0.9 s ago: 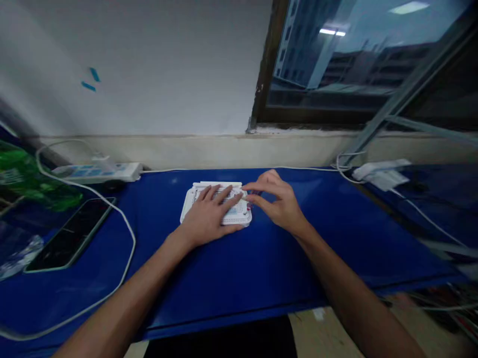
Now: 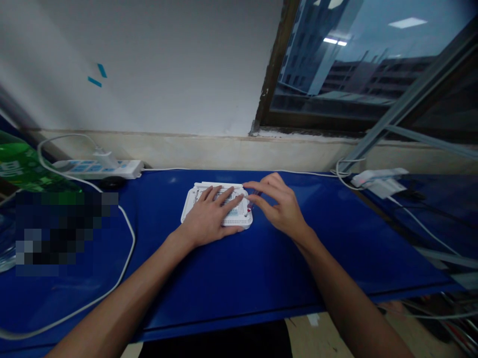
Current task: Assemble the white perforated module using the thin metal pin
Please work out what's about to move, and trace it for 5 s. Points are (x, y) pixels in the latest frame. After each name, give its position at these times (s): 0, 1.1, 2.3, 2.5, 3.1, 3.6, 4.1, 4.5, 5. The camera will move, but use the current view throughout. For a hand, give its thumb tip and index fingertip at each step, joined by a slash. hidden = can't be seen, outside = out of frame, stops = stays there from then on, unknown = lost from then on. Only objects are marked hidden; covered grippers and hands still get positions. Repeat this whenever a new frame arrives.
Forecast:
thin metal screwdriver: (249, 200) (248, 201) (248, 203) (246, 201) (249, 204) (246, 212) (245, 213) (245, 213) (250, 206)
left hand: (243, 231)/(243, 196) (244, 231)/(244, 196) (230, 227)/(235, 196) unknown
right hand: (250, 197)/(243, 185) (247, 200)/(243, 188) (249, 197)/(240, 187) (251, 195)/(239, 181) (248, 204)/(244, 197) (256, 213)/(253, 215) (253, 215)/(249, 213) (250, 215)/(248, 215) (259, 202)/(257, 205)

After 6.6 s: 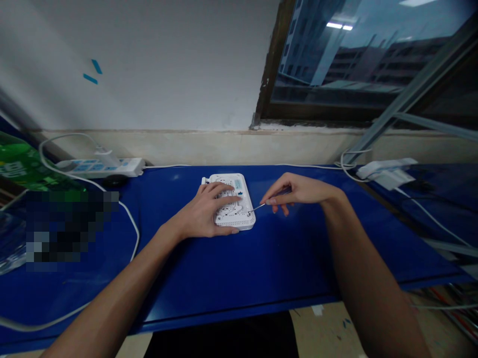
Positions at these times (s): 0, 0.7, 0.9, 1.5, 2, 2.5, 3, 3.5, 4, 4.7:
thin metal screwdriver: (268, 202) (267, 200) (263, 199) (243, 195) (242, 195) (243, 193) (241, 193) (243, 193) (237, 196) (239, 198)
left hand: (237, 235)/(243, 200) (237, 234)/(243, 200) (236, 234)/(242, 200) (232, 226)/(234, 187) stops
right hand: (271, 206)/(261, 206) (264, 206)/(258, 207) (261, 198)/(255, 193) (245, 197)/(236, 182) (245, 186)/(235, 175) (247, 182)/(235, 171) (246, 185)/(235, 173) (249, 183)/(237, 172) (240, 189)/(226, 176) (238, 191)/(231, 184)

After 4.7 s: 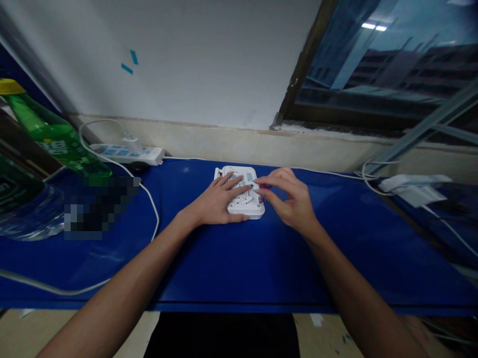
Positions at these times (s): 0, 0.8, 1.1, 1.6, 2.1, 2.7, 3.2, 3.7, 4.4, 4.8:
right hand: (259, 189)/(254, 182) (263, 186)/(257, 178) (267, 185)/(256, 172) (267, 185)/(257, 172) (264, 187)/(257, 176) (263, 189)/(259, 179) (262, 190)/(258, 180) (263, 189)/(263, 185) (266, 198)/(267, 201) (274, 198)/(262, 205)

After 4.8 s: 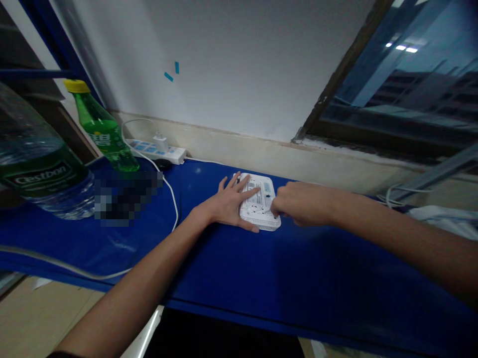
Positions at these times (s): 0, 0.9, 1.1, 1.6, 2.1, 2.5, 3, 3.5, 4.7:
right hand: (295, 212)/(280, 217) (279, 215)/(276, 216) (287, 217)/(280, 218) (283, 215)/(282, 219) (282, 215)/(275, 215) (292, 216)/(278, 220) (281, 214)/(274, 216) stops

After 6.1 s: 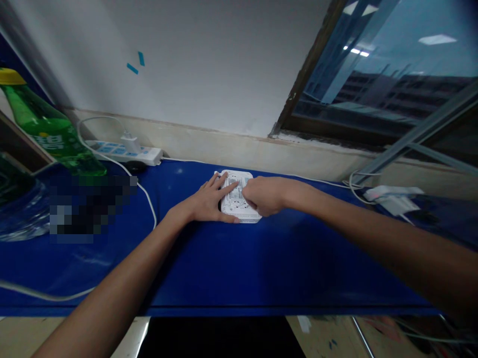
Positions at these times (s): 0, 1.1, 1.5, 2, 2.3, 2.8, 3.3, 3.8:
white perforated module: (238, 196) (235, 202) (236, 202) (286, 179) (267, 201) (254, 202) (249, 197) (251, 195)
thin metal screwdriver: (256, 207) (278, 187) (293, 184) (295, 185) (291, 186) (276, 188) (283, 190) hidden
left hand: (238, 225)/(238, 182) (269, 191)/(243, 174) (272, 210)/(260, 177) (298, 190)/(292, 131) (248, 222)/(248, 166) (248, 227)/(251, 190) (242, 218)/(243, 187) (245, 216)/(246, 186)
right hand: (260, 210)/(251, 206) (275, 187)/(273, 187) (291, 182)/(289, 181) (291, 186)/(292, 183) (289, 188)/(287, 185) (276, 190)/(272, 183) (281, 195)/(281, 185) (276, 193)/(274, 193)

